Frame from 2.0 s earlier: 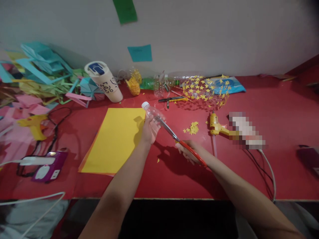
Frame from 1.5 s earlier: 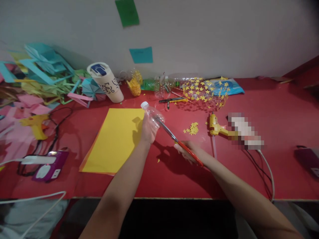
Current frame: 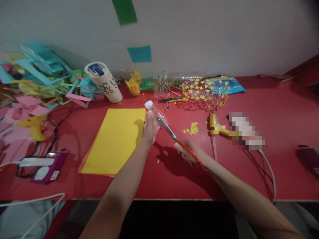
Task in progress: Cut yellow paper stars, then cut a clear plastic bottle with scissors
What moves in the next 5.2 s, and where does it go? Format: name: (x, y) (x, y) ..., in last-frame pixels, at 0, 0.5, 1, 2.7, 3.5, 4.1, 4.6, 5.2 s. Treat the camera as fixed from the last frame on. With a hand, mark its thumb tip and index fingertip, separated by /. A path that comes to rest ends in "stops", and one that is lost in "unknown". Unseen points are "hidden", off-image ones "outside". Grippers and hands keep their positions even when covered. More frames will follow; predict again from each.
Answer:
clear plastic bottle top with white cap: (156, 114) (159, 117) (159, 116) (161, 118) (151, 115) stops
right hand: (169, 144)/(181, 152) (170, 142)/(180, 151) (168, 142)/(181, 151) (171, 139)/(181, 150) (173, 148)/(190, 152) (172, 148)/(184, 154) (170, 146)/(181, 153) (170, 145)/(181, 153)

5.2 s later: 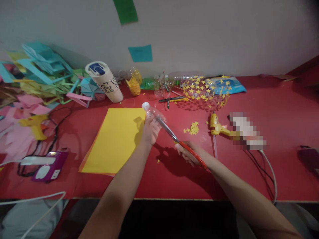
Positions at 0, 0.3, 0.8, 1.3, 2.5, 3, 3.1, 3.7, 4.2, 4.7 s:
clear plastic bottle top with white cap: (153, 115) (153, 114) (155, 115) (157, 115) (160, 116) (163, 117) (163, 117) (163, 117) (151, 115) (151, 115)
large red and yellow handled scissors: (178, 141) (178, 142) (178, 140) (179, 139) (180, 138) (180, 136) (181, 136) (181, 137) (185, 135) (181, 140)
left hand: (154, 116)/(155, 113) (153, 115)/(154, 111) (158, 116)/(154, 108) (159, 118)/(155, 108) (165, 123)/(160, 113) (167, 124)/(163, 114) (168, 124)/(163, 114) (167, 125)/(162, 113) (147, 112)/(150, 111) (151, 114)/(152, 114)
right hand: (170, 144)/(181, 153) (168, 146)/(182, 153) (170, 143)/(181, 152) (170, 142)/(180, 151) (169, 141)/(182, 149) (173, 138)/(180, 148) (173, 138)/(182, 149) (170, 139)/(183, 149) (176, 144)/(191, 148) (173, 148)/(190, 151)

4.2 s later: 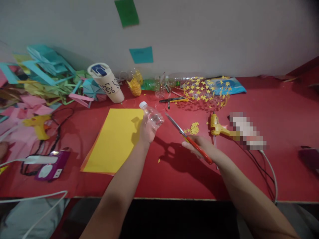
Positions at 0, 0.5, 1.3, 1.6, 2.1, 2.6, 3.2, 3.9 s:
clear plastic bottle top with white cap: (152, 116) (152, 116) (153, 115) (153, 114) (152, 114) (155, 115) (157, 115) (160, 116)
large red and yellow handled scissors: (185, 135) (181, 140) (180, 140) (179, 141) (178, 141) (179, 140) (179, 139) (181, 138)
left hand: (147, 112)/(151, 112) (152, 114)/(152, 114) (153, 118)/(155, 114) (154, 118)/(155, 114) (154, 117)/(154, 114) (159, 119)/(156, 110) (162, 121)/(155, 108) (165, 123)/(160, 113)
right hand: (176, 144)/(191, 148) (174, 148)/(190, 150) (171, 147)/(183, 153) (171, 145)/(181, 153) (169, 146)/(182, 153) (171, 143)/(182, 152) (171, 142)/(181, 151) (173, 140)/(181, 150)

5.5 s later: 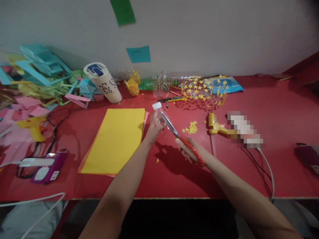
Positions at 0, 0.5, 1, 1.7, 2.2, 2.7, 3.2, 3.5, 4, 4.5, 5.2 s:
clear plastic bottle top with white cap: (160, 117) (162, 118) (163, 116) (147, 114) (150, 114) (148, 114) (150, 114) (151, 114) (151, 114) (153, 114) (157, 115)
large red and yellow handled scissors: (179, 137) (180, 136) (187, 131) (183, 140) (180, 141) (180, 141) (179, 141) stops
left hand: (166, 124)/(160, 112) (167, 125)/(162, 112) (155, 117)/(163, 113) (143, 114)/(147, 110) (148, 115)/(151, 107) (146, 115)/(149, 111) (149, 116)/(152, 106) (150, 116)/(153, 106) (151, 117)/(152, 106) (153, 117)/(153, 107) (157, 119)/(156, 107)
right hand: (171, 139)/(181, 149) (171, 139)/(182, 149) (185, 131)/(189, 148) (175, 150)/(191, 149) (172, 149)/(188, 151) (171, 148)/(187, 151) (171, 149)/(186, 151) (171, 147)/(186, 151) (171, 146)/(184, 151) stops

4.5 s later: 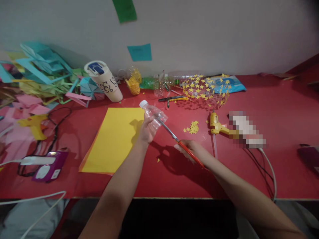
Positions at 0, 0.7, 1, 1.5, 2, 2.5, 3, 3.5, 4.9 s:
clear plastic bottle top with white cap: (154, 114) (158, 115) (157, 115) (160, 116) (162, 117) (162, 117) (165, 119) (166, 120) (152, 114)
left hand: (154, 116)/(154, 106) (158, 118)/(157, 106) (158, 118)/(156, 106) (161, 120)/(158, 107) (164, 122)/(160, 107) (164, 122)/(161, 108) (168, 125)/(165, 111) (170, 126)/(165, 114) (149, 112)/(152, 110)

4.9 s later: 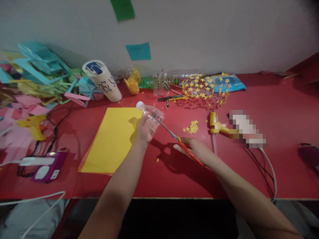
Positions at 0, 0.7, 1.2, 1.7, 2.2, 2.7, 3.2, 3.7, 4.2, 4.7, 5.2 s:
clear plastic bottle top with white cap: (151, 114) (152, 114) (152, 113) (156, 115) (155, 114) (159, 115) (162, 117) (163, 118) (164, 119) (165, 120) (163, 118)
left hand: (148, 112)/(151, 110) (149, 112)/(153, 107) (150, 112)/(152, 105) (156, 114)/(153, 105) (148, 109)/(156, 107) (153, 111)/(157, 107) (158, 113)/(160, 109) (159, 115)/(158, 109) (160, 116)/(158, 109) (162, 117)/(161, 110) (161, 114)/(160, 111)

